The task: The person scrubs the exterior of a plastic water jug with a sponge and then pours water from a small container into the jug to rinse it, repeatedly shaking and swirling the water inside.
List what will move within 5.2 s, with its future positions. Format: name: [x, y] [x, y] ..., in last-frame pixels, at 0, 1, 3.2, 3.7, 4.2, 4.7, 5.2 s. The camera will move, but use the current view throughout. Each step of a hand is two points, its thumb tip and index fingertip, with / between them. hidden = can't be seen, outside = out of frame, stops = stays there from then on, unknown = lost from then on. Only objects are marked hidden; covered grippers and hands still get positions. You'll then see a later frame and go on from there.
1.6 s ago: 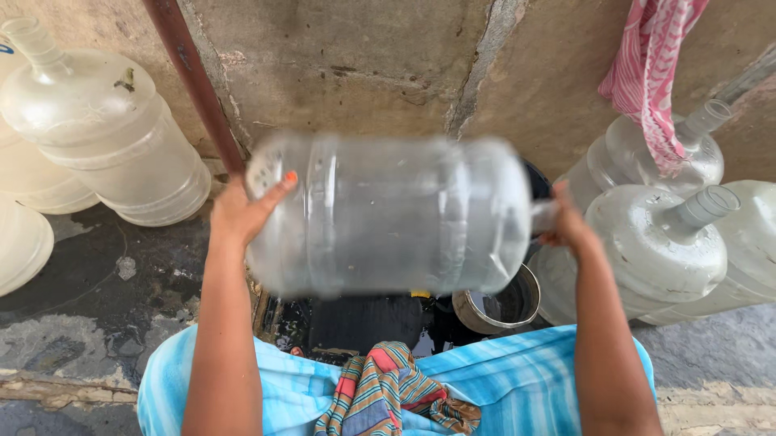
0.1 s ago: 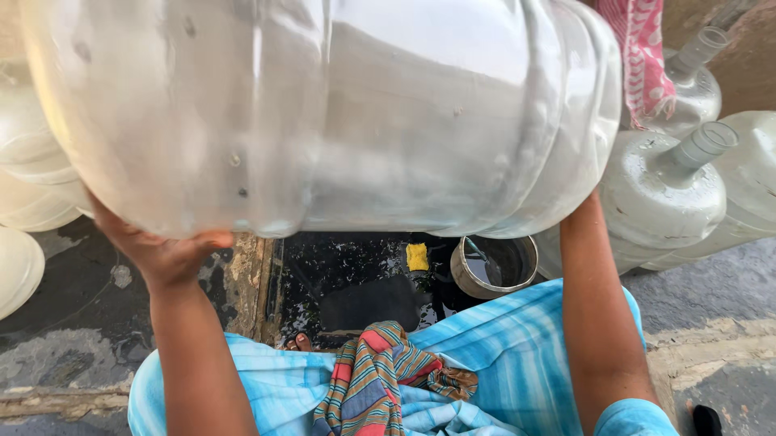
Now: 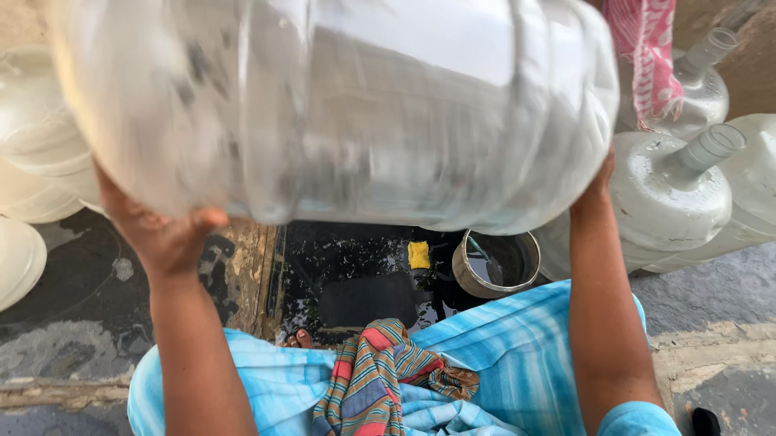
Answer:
large clear plastic water jug: [339, 107] [345, 119] [450, 106] [510, 93] [470, 82] [540, 130] [565, 120]
left hand: [220, 218]/[125, 128] [190, 174]/[104, 120] unknown
right hand: [602, 114]/[566, 97] [615, 109]/[570, 107] [434, 175]/[418, 173] [435, 160]/[417, 155] [468, 165]/[451, 155] [515, 197]/[503, 187] [534, 207]/[523, 192]

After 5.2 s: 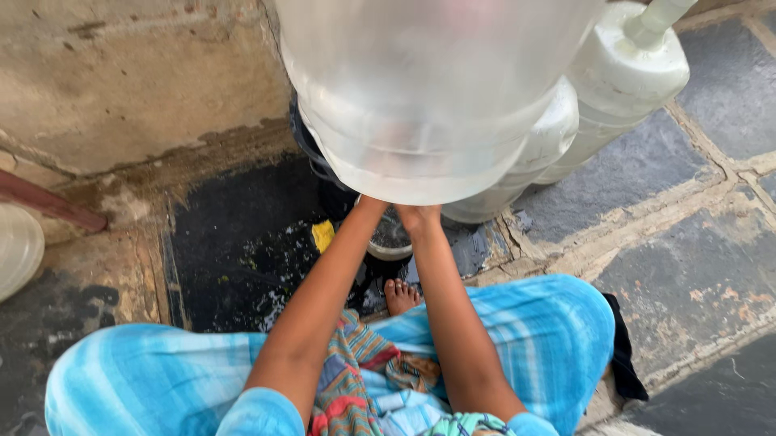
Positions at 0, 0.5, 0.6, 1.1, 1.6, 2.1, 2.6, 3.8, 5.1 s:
large clear plastic water jug: [430, 73] [481, 5] [488, 10] [460, 37] [399, 39] [420, 17] [393, 33] [41, 200] [223, 155]
white plastic mug: hidden [300, 156] [300, 156] [300, 156] [300, 156] [300, 156] [300, 156] [300, 156] [293, 94]
left hand: [422, 145]/[405, 143] [444, 130]/[422, 117] [443, 130]/[422, 117] [419, 157]/[407, 153] [418, 139]/[402, 132] [424, 137]/[399, 122] [414, 152]/[391, 138] [132, 84]/[174, 53] [199, 119]/[178, 108]
right hand: [432, 167]/[420, 154] [430, 132]/[413, 120] [432, 128]/[415, 115] [429, 149]/[416, 139] [417, 129]/[405, 117] [416, 144]/[404, 133] [414, 164]/[400, 157] [402, 170]/[406, 160] [362, 148]/[372, 147]

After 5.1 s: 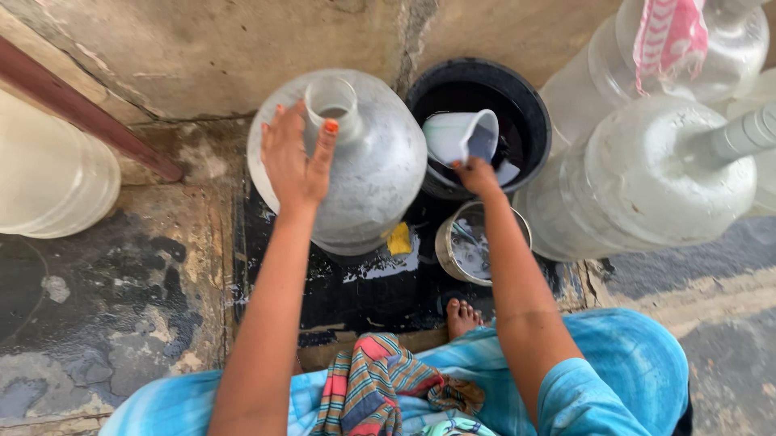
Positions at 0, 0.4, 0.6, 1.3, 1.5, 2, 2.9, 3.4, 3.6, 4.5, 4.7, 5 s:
large clear plastic water jug: [342, 167] [341, 181] [340, 189] [341, 199] [342, 200] [341, 201] [342, 202] [340, 205] [345, 194] [390, 132] [291, 116] [342, 132]
white plastic mug: [462, 138] [464, 146] [473, 159] [276, 100] [293, 89] [326, 35] [349, 14] [444, 75] [487, 159] [478, 146] stops
left hand: [333, 130]/[303, 102] [355, 144]/[308, 117] [358, 147]/[310, 119] [361, 148]/[313, 122] [362, 149]/[314, 123] [366, 150]/[317, 126] [368, 151]/[316, 126] [358, 175]/[311, 130] [291, 202]/[254, 186] [277, 232]/[310, 212] [210, 263]/[227, 219] [188, 258]/[203, 211]
right hand: [456, 160]/[465, 159] [477, 136]/[481, 133] [481, 124]/[492, 122] [383, 102]/[388, 94] [388, 101]/[390, 95] [391, 84]/[390, 76] [390, 84]/[385, 75] [433, 122]/[448, 116] [465, 164]/[478, 148] outside outside outside

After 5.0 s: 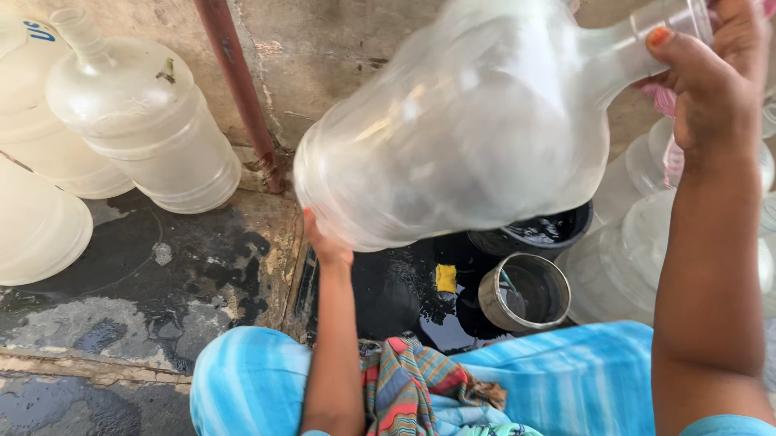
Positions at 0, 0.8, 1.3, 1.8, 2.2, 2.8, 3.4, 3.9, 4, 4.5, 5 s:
large clear plastic water jug: [461, 133] [391, 213] [416, 136] [412, 165] [416, 148] [418, 116] [404, 206] [441, 110] [426, 128] [400, 203] [430, 158]
left hand: [309, 211]/[315, 190] [329, 148]/[289, 143] [310, 147]/[276, 103] [300, 139]/[282, 147] [317, 148]/[291, 116] [290, 144]/[272, 109] [317, 165]/[285, 178] [299, 150]/[273, 109] [318, 149]/[280, 118] [308, 164]/[274, 183] [347, 171]/[303, 139]
right hand: [660, 46]/[676, 5] [522, 230]/[513, 237] [584, 179]/[547, 178] [572, 184]/[559, 191] [568, 179]/[538, 187] [592, 175]/[578, 168] [546, 200]/[532, 229] [641, 168]/[616, 163] [603, 171]/[577, 174] [545, 198]/[531, 213] [582, 184]/[557, 181]

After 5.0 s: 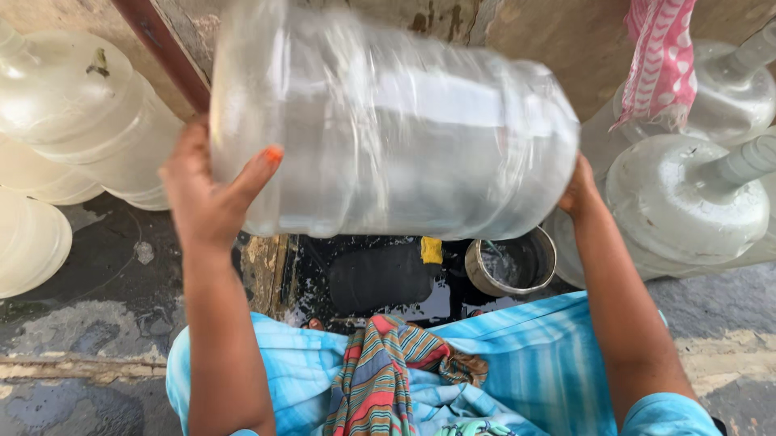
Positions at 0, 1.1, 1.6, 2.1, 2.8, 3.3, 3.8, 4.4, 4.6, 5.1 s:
large clear plastic water jug: [388, 136] [382, 104] [349, 95] [391, 73] [457, 52] [423, 77] [446, 73] [409, 70] [441, 76] [498, 77]
left hand: [278, 166]/[237, 136] [383, 71]/outside unknown
right hand: [562, 143]/[537, 142] [439, 173]/[420, 165] [364, 173]/[344, 166] [382, 158]/[361, 148] unknown

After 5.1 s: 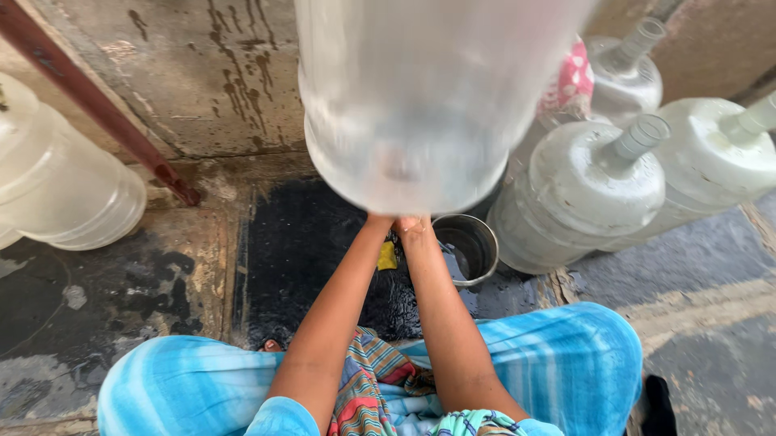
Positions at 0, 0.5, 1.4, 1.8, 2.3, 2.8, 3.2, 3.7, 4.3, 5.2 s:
large clear plastic water jug: [424, 79] [414, 86] [515, 94] [529, 88] [472, 93] [302, 95] [337, 161] [316, 172] [326, 193] [331, 197]
white plastic mug: hidden hidden hidden hidden hidden hidden [434, 154] [431, 143] [374, 69] [299, 54]
left hand: [418, 165]/[406, 155] [421, 167]/[409, 157] [498, 174]/[485, 161] [499, 177]/[487, 165] [491, 182]/[478, 172] [442, 94]/[457, 90] [333, 111]/[373, 102] [301, 126]/[347, 111] [285, 137]/[325, 173] [359, 165]/[304, 135]
right hand: [414, 165]/[400, 154] [425, 167]/[410, 157] [488, 191]/[472, 177] [504, 179]/[487, 163] [496, 184]/[479, 171] [468, 174]/[463, 174] [437, 169]/[457, 163] [449, 154]/[454, 157] [409, 122]/[417, 113] [383, 103]/[390, 99]

